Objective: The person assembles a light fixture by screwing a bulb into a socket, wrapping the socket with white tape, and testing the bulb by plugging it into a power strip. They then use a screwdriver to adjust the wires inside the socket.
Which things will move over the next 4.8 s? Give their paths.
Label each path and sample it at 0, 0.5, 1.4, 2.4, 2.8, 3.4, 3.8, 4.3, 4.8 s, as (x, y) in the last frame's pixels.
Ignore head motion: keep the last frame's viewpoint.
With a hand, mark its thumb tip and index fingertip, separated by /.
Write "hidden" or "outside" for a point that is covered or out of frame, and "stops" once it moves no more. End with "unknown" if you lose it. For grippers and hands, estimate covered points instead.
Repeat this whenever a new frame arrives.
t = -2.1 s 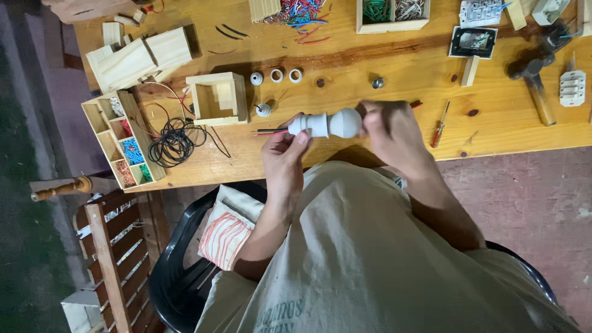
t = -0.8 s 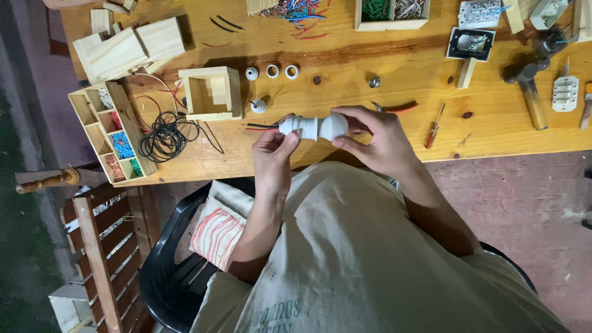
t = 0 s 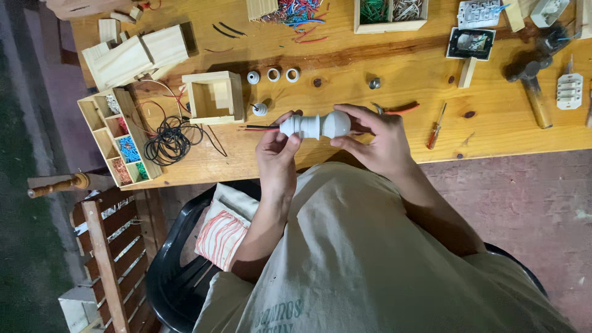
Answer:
white light bulb: (335, 125) (334, 133) (368, 132) (409, 132) (499, 133) outside outside outside outside
white lamp socket with wires: (301, 127) (297, 135) (327, 137) (368, 136) (454, 139) outside outside outside outside
left hand: (300, 134)/(290, 114) (294, 145)/(288, 119) (346, 146)/(317, 120) (359, 142)/(360, 115) (432, 161)/(427, 108) (566, 186)/(569, 168) outside outside outside
right hand: (334, 140)/(338, 108) (339, 143)/(337, 117) (367, 147)/(369, 111) (394, 157)/(408, 113) (455, 149)/(475, 119) outside outside outside outside

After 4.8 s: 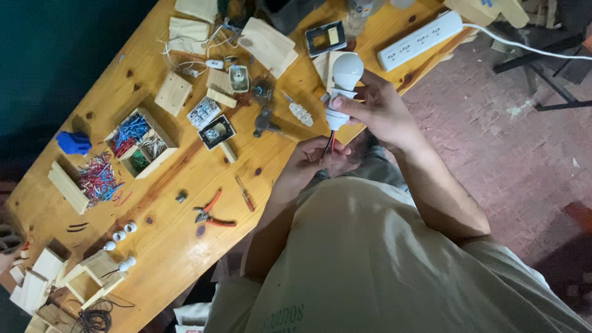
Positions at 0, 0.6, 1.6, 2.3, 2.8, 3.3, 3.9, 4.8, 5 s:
white light bulb: (347, 72) outside outside (429, 1) outside (423, 7) (454, 3) (417, 12) (415, 18)
white lamp socket with wires: (338, 108) (459, 32) (437, 16) (431, 17) (444, 3) (473, 8) (494, 5) (421, 26) (416, 30)
left hand: (334, 151)/(343, 146) (430, 104)/(440, 94) (443, 23)/(433, 1) (441, 18)/(430, 11) outside (465, 18)/(441, 9) (501, 12)/outside (430, 23)/(417, 17) (426, 28)/(415, 16)
right hand: (332, 99)/(333, 79) (458, 31)/outside (446, 17)/outside (442, 15)/outside (521, 20)/(518, 7) (539, 12)/outside outside (425, 26)/(425, 16) (415, 34)/(417, 26)

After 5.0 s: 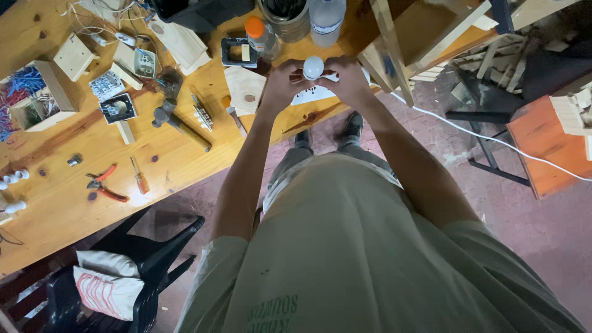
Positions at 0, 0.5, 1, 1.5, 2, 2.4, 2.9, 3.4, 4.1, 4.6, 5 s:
white light bulb: (314, 68) (317, 72) (320, 70) (311, 71) (329, 62) (329, 60) (328, 61) (326, 64) (322, 67) (318, 68) (316, 74)
white lamp socket with wires: (313, 79) (316, 85) (319, 80) (312, 85) (325, 73) (326, 72) (324, 73) (322, 76) (320, 78) (320, 81) (317, 84)
left hand: (317, 82)/(312, 65) (317, 90)/(316, 72) (319, 85)/(317, 68) (313, 88)/(311, 72) (324, 78)/(326, 62) (323, 76)/(326, 60) (321, 76)/(324, 61) (317, 82)/(320, 65) (318, 84)/(318, 65) stops
right hand: (314, 81)/(318, 74) (319, 89)/(318, 84) (317, 89)/(323, 87) (308, 101)/(312, 97) (315, 86)/(325, 91) (317, 86)/(325, 89) (316, 85)/(320, 87) (315, 89)/(327, 89) (321, 85)/(322, 87) (332, 85)/(329, 86) (347, 103)/(345, 102)

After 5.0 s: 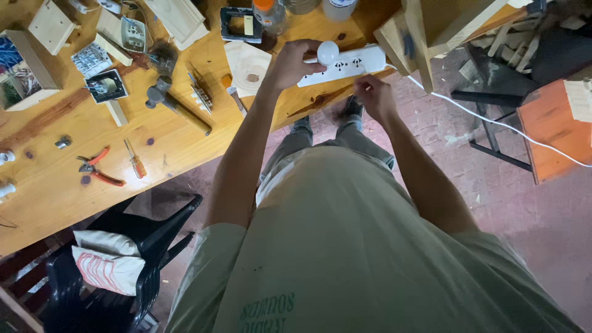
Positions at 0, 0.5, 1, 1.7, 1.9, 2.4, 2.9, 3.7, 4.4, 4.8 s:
white light bulb: (327, 53) (325, 52) (324, 52) (323, 50) (324, 48) (299, 62) (274, 43) (287, 33) (291, 39) (321, 40)
white lamp socket with wires: (327, 65) (326, 64) (324, 64) (325, 63) (326, 62) (319, 69) (300, 57) (303, 56) (310, 63) (324, 60)
left hand: (327, 71)/(327, 48) (324, 70)/(326, 50) (323, 70)/(325, 51) (325, 67)/(325, 51) (326, 66)/(326, 49) (315, 80)/(311, 57) (296, 70)/(286, 62) (297, 66)/(291, 62) (303, 71)/(295, 69) (323, 59)/(317, 51)
right hand: (358, 85)/(356, 84) (357, 85)/(352, 85) (314, 71)/(325, 74) (327, 68)/(333, 76) (330, 67)/(335, 72) (330, 70)/(336, 74) (335, 77)/(339, 73) (319, 100)/(324, 81) (322, 82)/(329, 78) (327, 68)/(334, 73)

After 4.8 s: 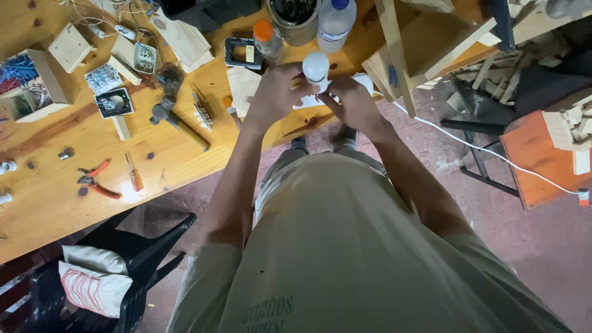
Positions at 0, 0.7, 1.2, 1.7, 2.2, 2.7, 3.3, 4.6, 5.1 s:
white light bulb: (315, 67) (325, 73) (328, 78) stops
left hand: (317, 83)/(312, 76) (322, 87)/(324, 76) stops
right hand: (321, 91)/(328, 96) (319, 89)/(329, 90) (320, 93)/(324, 84) (322, 94)/(326, 88) (322, 93)/(326, 85) (324, 91)/(329, 88) stops

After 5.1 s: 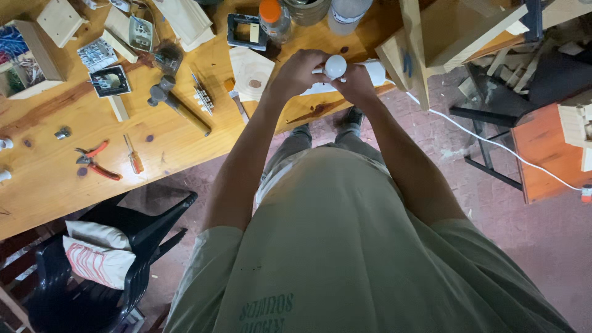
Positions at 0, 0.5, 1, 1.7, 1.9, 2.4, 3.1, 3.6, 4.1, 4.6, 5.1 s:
white light bulb: (336, 66) (334, 66) (336, 66) (336, 67) (336, 67) (337, 70) (336, 62) (336, 56) (318, 55) (269, 69) (245, 97)
white lamp socket with wires: (332, 77) (330, 76) (331, 76) (332, 77) (332, 77) (332, 78) (333, 73) (333, 68) (321, 71) (296, 85) (282, 100)
left hand: (330, 80)/(333, 66) (327, 81)/(334, 62) (328, 79)/(334, 63) (329, 81)/(335, 64) (330, 81)/(336, 64) (329, 82)/(337, 66) (329, 78)/(337, 60) (330, 73)/(334, 56) (320, 77)/(317, 68) (290, 93)/(293, 77) (278, 109)/(278, 89)
right hand: (328, 79)/(337, 76) (321, 98)/(320, 86) (324, 98)/(324, 85) (323, 92)/(318, 85) (325, 97)/(321, 87) (330, 80)/(341, 91) (332, 80)/(342, 85) (333, 77)/(345, 83) (332, 73)/(331, 77) (324, 121)/(324, 85) (327, 114)/(326, 109)

